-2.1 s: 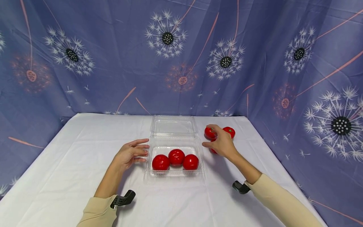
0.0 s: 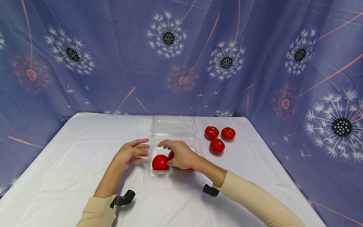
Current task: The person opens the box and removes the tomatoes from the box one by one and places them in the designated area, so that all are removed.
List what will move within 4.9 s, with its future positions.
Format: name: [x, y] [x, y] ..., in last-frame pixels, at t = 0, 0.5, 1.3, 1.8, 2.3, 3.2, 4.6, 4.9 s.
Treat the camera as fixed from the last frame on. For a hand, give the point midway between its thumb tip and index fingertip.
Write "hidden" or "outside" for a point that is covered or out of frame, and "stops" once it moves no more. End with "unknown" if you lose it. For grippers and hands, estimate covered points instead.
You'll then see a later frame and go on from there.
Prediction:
red tomato: [161, 163] [161, 163] [161, 163] [160, 163] [160, 163] [161, 152] [175, 143] [177, 142]
right hand: [162, 156] [160, 160] [159, 163] [159, 164] [159, 165] [159, 155] [172, 144] [174, 144]

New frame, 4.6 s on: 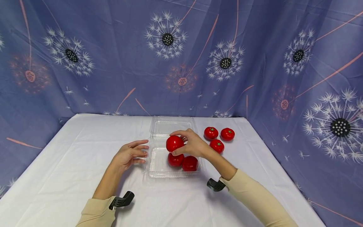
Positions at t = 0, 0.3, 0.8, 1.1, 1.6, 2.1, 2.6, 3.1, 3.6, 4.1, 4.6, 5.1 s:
red tomato: [175, 144] [176, 143] [180, 142] [184, 142] [186, 141] [188, 140] [189, 140] [190, 139] [194, 139] [199, 138] [210, 135] [226, 136]
right hand: [171, 145] [173, 145] [178, 142] [183, 142] [186, 141] [186, 141] [187, 141] [188, 141] [193, 140] [197, 138] [209, 137] [225, 136]

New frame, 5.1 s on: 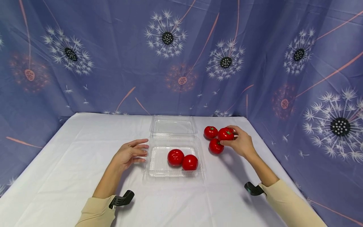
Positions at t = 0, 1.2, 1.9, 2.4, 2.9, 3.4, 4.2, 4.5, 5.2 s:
red tomato: [226, 135] [234, 145] stops
right hand: [225, 135] [234, 144] [234, 144] [234, 144] [234, 144] [233, 136] [209, 135] [199, 137] [177, 147]

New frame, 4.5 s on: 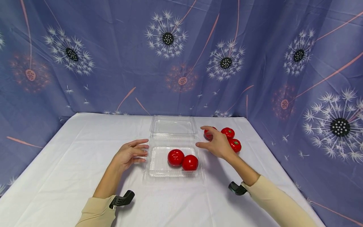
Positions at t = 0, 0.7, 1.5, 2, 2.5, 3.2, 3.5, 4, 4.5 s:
red tomato: [176, 158] [176, 158] [176, 158] [175, 158] [175, 158] [175, 154] [176, 148] [180, 146] [181, 145]
right hand: [199, 137] [177, 147] [170, 155] [170, 157] [170, 160] [170, 154] [172, 148] [176, 147] [177, 146]

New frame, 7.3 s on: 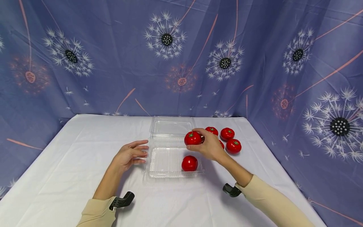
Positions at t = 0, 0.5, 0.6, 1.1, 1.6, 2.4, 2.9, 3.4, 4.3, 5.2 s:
red tomato: [193, 139] [200, 138] [202, 138] [212, 141] [219, 146] [222, 155] [223, 160] [222, 162] stops
right hand: [190, 139] [199, 139] [201, 139] [210, 142] [217, 147] [222, 158] [222, 163] [221, 165] [222, 166] [222, 159]

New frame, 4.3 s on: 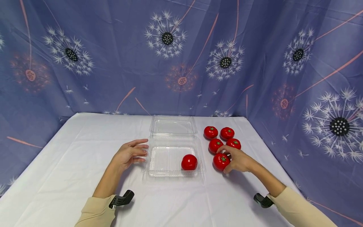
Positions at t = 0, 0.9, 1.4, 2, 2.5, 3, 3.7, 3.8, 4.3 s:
right hand: [222, 165] [221, 159] [213, 149] [197, 152] [187, 155] [183, 159] [183, 163] stops

